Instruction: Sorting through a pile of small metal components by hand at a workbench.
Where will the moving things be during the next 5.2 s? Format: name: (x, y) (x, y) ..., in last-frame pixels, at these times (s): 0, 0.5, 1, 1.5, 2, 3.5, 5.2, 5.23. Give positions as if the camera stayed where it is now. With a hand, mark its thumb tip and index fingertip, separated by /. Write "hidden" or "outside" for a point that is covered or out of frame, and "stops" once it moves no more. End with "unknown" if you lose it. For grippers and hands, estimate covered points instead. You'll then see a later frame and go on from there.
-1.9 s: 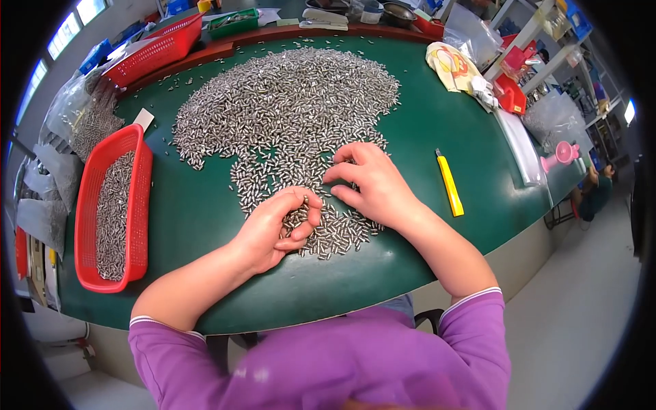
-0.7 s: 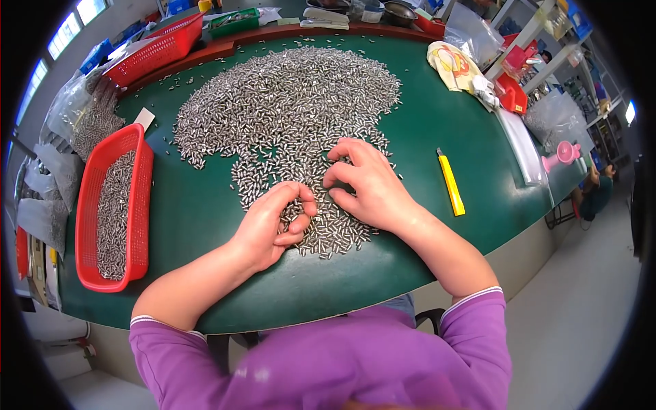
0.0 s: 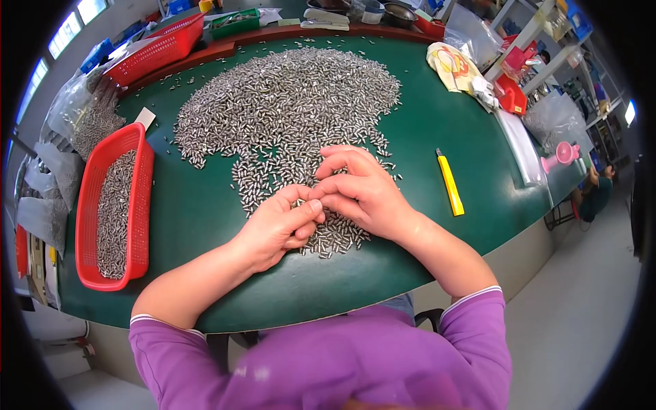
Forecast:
left hand: (318, 200)/(318, 202) (295, 183)/(305, 191) (302, 186)/(309, 192) (318, 205)/(319, 197) (317, 208)/(312, 200) (321, 215)/(310, 208) (315, 203)/(314, 204) (315, 203)/(314, 204)
right hand: (323, 203)/(319, 194) (339, 191)/(338, 186) (338, 190)/(340, 182) (323, 209)/(320, 198) (331, 202)/(324, 192) (326, 210)/(326, 206) (327, 204)/(323, 195) (328, 205)/(324, 195)

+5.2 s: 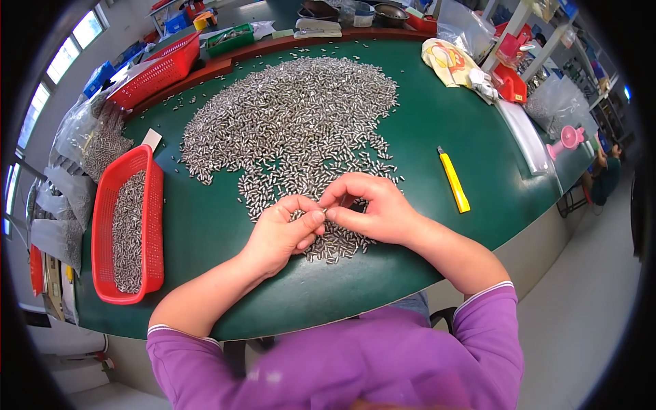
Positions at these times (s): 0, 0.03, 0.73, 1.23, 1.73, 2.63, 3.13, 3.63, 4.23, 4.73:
handful of small silver metal pins: (297, 217) (297, 217) (299, 217) (299, 226) (297, 228) (301, 234) (304, 237) (301, 235) stops
left hand: (318, 211)/(319, 212) (319, 211)/(319, 212) (321, 213)/(323, 212) (309, 200)/(320, 208) (310, 203)/(317, 208) (314, 216)/(320, 214) (322, 217)/(324, 217) (315, 216)/(320, 215) (323, 214)/(326, 211) (313, 210)/(322, 214)
right hand: (330, 211)/(326, 202) (331, 212)/(327, 203) (334, 204)/(333, 204) (403, 121)/(406, 122) (420, 125)/(422, 125) (342, 183)/(337, 177) (334, 217)/(319, 202) (344, 195)/(344, 188) (331, 214)/(325, 206) (340, 196)/(335, 185)

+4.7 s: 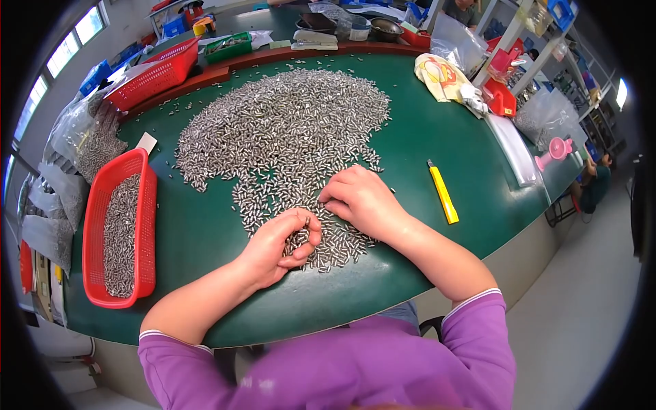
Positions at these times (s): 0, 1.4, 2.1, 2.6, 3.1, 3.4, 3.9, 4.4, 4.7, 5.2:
left hand: (306, 220)/(315, 224) (306, 221)/(316, 226) (318, 226)/(317, 223) (303, 214)/(314, 222) (303, 214)/(315, 220) (307, 221)/(315, 217) (313, 222)/(316, 220) (302, 217)/(314, 222) (303, 216)/(315, 220) (313, 218)/(315, 220)
right hand: (332, 206)/(327, 196) (331, 208)/(330, 201) (323, 226)/(310, 216) (329, 208)/(328, 201) (336, 209)/(334, 203) (336, 208)/(332, 202) (326, 217)/(321, 210) (336, 203)/(335, 196) (333, 206)/(334, 200) (324, 209)/(324, 201)

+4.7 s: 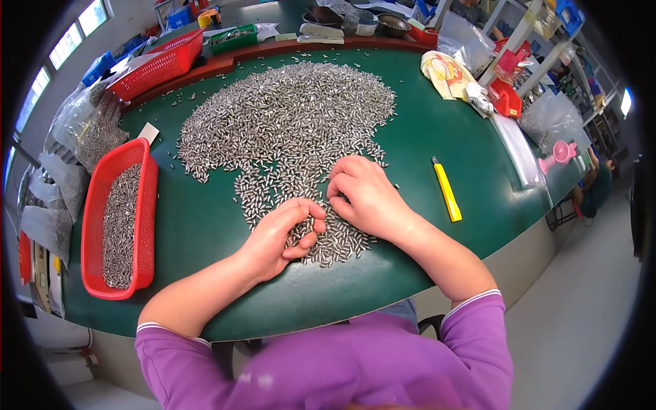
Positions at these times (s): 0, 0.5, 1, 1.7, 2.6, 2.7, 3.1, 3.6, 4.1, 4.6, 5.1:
left hand: (306, 209)/(317, 213) (316, 211)/(317, 213) (304, 206)/(311, 213) (318, 214)/(318, 215) (318, 218)/(319, 211) (318, 218)/(318, 212) (312, 210)/(317, 213) (304, 208)/(315, 211) stops
right hand: (336, 200)/(338, 194) (328, 203)/(327, 195) (338, 205)/(332, 195) (327, 214)/(316, 202) (322, 212)/(320, 209) (322, 212)/(319, 210) (327, 206)/(317, 190) (330, 200)/(325, 190) (335, 200)/(326, 186) (341, 197)/(338, 190) (334, 198)/(333, 193)

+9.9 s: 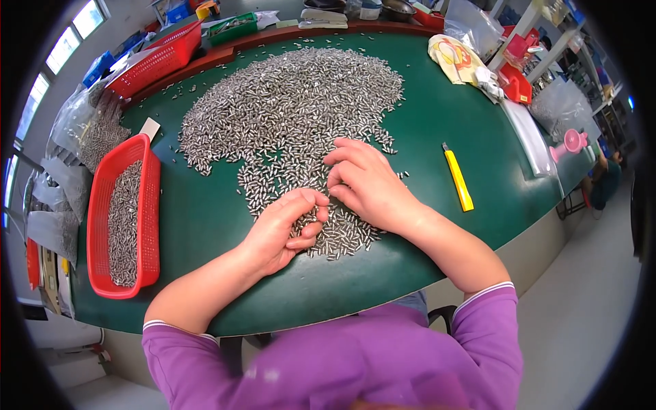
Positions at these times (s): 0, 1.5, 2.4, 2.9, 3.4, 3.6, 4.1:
handful of small silver metal pins: (302, 221) (302, 222) (285, 210) (162, 207) hidden hidden hidden
left hand: (313, 197)/(323, 200) (317, 198)/(323, 200) (277, 176)/(306, 190) (155, 176)/(167, 177) (124, 181)/(124, 175) (243, 221)/(219, 174) (326, 239)/(308, 183)
right hand: (335, 190)/(336, 183) (333, 198)/(329, 186) (345, 186)/(342, 175) (343, 179)/(337, 173) (369, 164)/(365, 142) (392, 214)/(383, 171) (337, 195)/(328, 177)

